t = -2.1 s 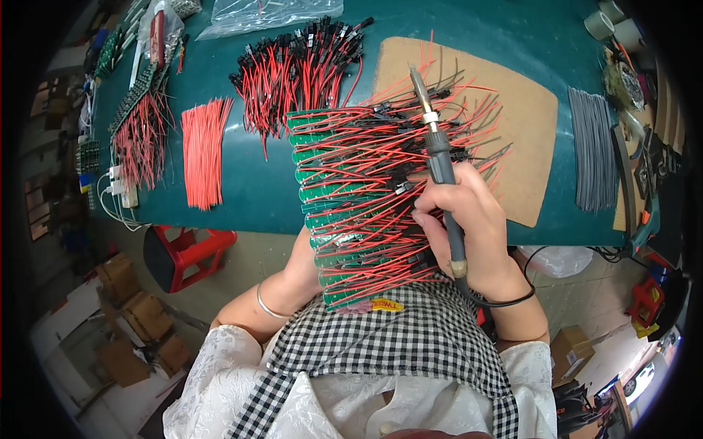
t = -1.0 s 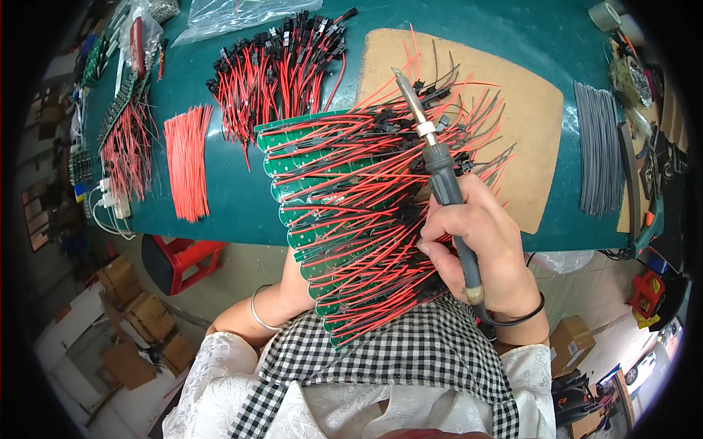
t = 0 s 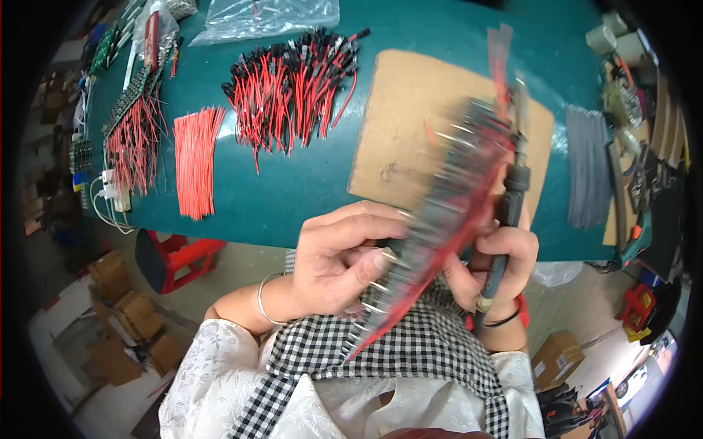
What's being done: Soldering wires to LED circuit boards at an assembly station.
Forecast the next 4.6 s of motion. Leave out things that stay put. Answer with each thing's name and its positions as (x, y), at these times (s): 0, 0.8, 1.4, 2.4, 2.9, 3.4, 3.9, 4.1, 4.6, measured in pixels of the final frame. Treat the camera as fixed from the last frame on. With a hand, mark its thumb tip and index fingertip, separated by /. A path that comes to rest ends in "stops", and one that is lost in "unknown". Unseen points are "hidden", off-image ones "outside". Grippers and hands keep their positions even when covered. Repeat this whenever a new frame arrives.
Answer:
green circuit board panel with red and black wires: (426, 228) (531, 244) (533, 243) (475, 203) (437, 189) (428, 194) (440, 196) stops
soldering iron: (511, 203) hidden hidden (591, 267) (493, 158) (494, 158) (514, 204) (500, 217) (488, 208)
left hand: (392, 261)/(404, 232) (481, 266)/(469, 224) (476, 267)/(464, 228) (423, 212)/(412, 193) (410, 193)/(405, 177) (392, 194)/(389, 189) (392, 191)/(395, 187) stops
right hand: (441, 247)/(475, 233) (462, 240)/(464, 207) (464, 221)/(446, 199) (568, 233)/(602, 240) (444, 190)/(468, 162) (444, 189)/(464, 160) (557, 245)/(517, 191) (545, 224)/(511, 201) (511, 213)/(496, 195)

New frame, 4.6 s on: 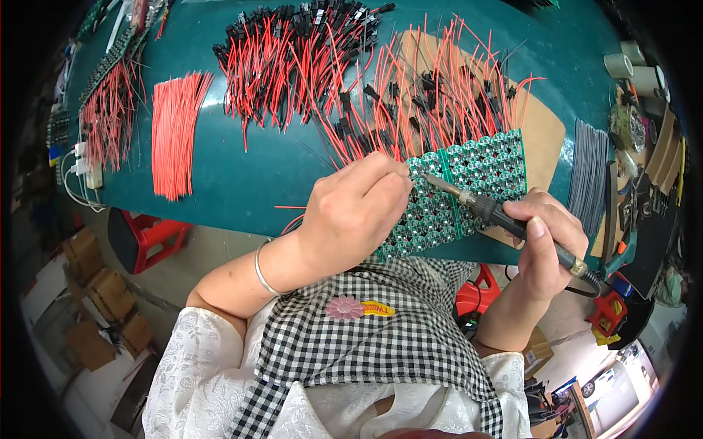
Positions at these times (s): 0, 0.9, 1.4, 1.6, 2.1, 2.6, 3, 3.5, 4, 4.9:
green circuit board panel with red and black wires: (448, 194) (448, 194) (450, 195) (447, 196) (494, 170) (504, 54) hidden (490, 224) (471, 191) (440, 266)
soldering iron: (503, 218) (550, 170) (556, 177) (562, 192) (620, 213) (666, 148) hidden (659, 308) (629, 274) (589, 270)
left hand: (399, 185)/(403, 185) (337, 221)/(322, 205) (298, 186)/(298, 172) (348, 233)/(347, 221) (324, 141)/(341, 141) (369, 84)/(345, 70) (256, 71)/(251, 65) (229, 108)/(416, 199) (357, 238)/(406, 163) (331, 270)/(383, 209)
right hand: (528, 227)/(511, 204) (504, 181)/(530, 162) (501, 185)/(539, 165) (514, 194)/(547, 176) (545, 205)/(598, 202) (616, 128)/(655, 139) unknown

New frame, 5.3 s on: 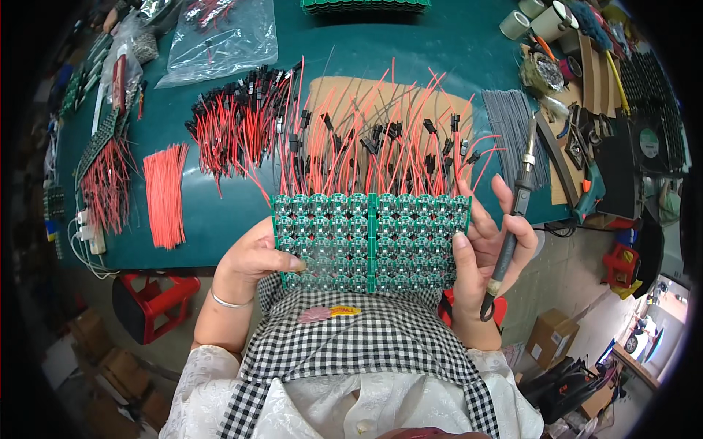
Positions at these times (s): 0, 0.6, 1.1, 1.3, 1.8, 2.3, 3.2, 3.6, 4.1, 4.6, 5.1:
green circuit board panel with red and black wires: (371, 243) (371, 243) (369, 242) (370, 243) (371, 239) (370, 238) (365, 236) stops
soldering iron: (520, 204) (514, 210) (508, 209) (509, 211) (511, 197) (506, 190) (502, 190) (499, 181) (496, 179) (499, 177) (508, 183)
left hand: (292, 269)/(325, 216) (290, 269)/(324, 214) (291, 269)/(322, 212) (290, 269)/(322, 212) (290, 268)/(325, 214) (290, 262)/(323, 209) (285, 260)/(318, 206) (286, 258)/(316, 205) (286, 257)/(317, 205) (283, 254)/(316, 203) (285, 260)/(317, 204)
right hand: (457, 235)/(508, 212) (455, 234)/(502, 212) (466, 225)/(499, 208) (466, 225)/(500, 206) (467, 220)/(502, 194) (463, 218)/(498, 186) (461, 215)/(494, 182) (457, 211)/(489, 178) (454, 209)/(487, 173) (454, 202)/(490, 165) (460, 206)/(502, 171)

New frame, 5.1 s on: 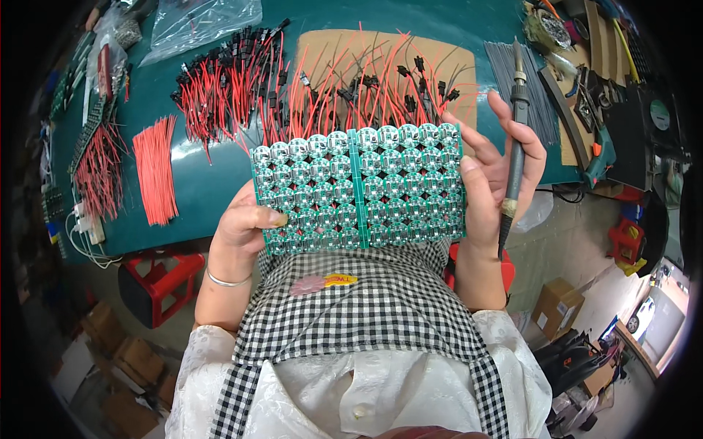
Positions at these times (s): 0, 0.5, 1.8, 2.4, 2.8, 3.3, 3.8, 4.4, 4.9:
green circuit board panel with red and black wires: (359, 189) (360, 192) (366, 198) (372, 183) (369, 182) (369, 182) (364, 181) (364, 178) (367, 176)
soldering iron: (518, 132) (524, 136) (533, 145) (540, 148) (506, 164) (481, 168) (480, 166) stops
left hand: (276, 223)/(310, 160) (274, 226)/(308, 164) (281, 238)/(311, 170) (298, 225)/(323, 165) (317, 219)/(336, 187) (313, 218)/(327, 189) (314, 216)/(328, 192) (304, 204)/(326, 188) (289, 169)/(323, 184)
right hand: (466, 156)/(511, 119) (469, 162)/(518, 126) (479, 167)/(526, 139) (494, 154)/(532, 134) (457, 181)/(493, 159) (427, 203)/(456, 175) (415, 223)/(460, 181) (410, 222)/(453, 178) (415, 217)/(458, 175)

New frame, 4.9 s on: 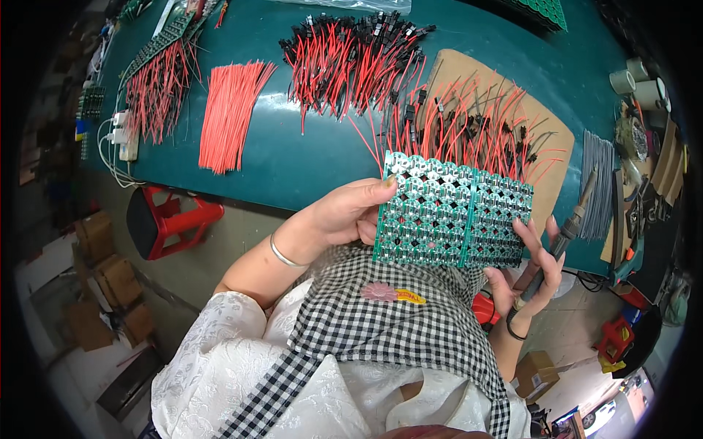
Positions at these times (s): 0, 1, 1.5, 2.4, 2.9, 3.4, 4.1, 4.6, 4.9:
green circuit board panel with red and black wires: (464, 214) (464, 213) (466, 213) (474, 209) (471, 211) (473, 217) (484, 219) (488, 212) (497, 191)
soldering iron: (560, 241) (572, 248) (574, 247) (584, 247) (581, 251) (584, 252) (639, 281) (640, 282) (643, 272)
left hand: (390, 174)/(413, 202) (378, 169)/(419, 172) (379, 173)/(420, 176) (386, 160)/(431, 167) (393, 168)/(435, 172) (402, 189)/(416, 205) (418, 224)/(419, 231) (419, 225)/(435, 198) (423, 232)/(439, 181)
right hand: (486, 265)/(542, 248) (487, 274)/(553, 248) (490, 276)/(556, 249) (498, 272)/(567, 243) (499, 274)/(566, 246) (505, 274)/(570, 251) (638, 332)/(643, 286) (636, 313)/(638, 299) (641, 304)/(641, 283)

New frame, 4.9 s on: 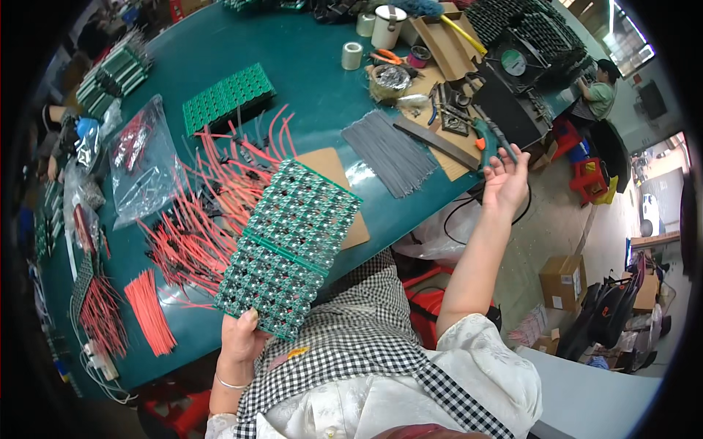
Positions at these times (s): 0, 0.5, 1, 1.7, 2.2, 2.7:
green circuit board panel with red and black wires: (286, 248) (260, 234) (212, 219) (209, 348) (60, 282) (82, 272)
left hand: (251, 310)/(256, 273) (260, 310)/(263, 288) (271, 360)/(241, 328) (183, 372)/(173, 325) (55, 308)/(55, 295) (59, 276)/(58, 286)
right hand: (526, 153)/(510, 144) (394, 163)/(372, 154) (281, 234)/(240, 198) (224, 313)/(219, 319) (288, 348)/(294, 355) (425, 282)/(440, 281)

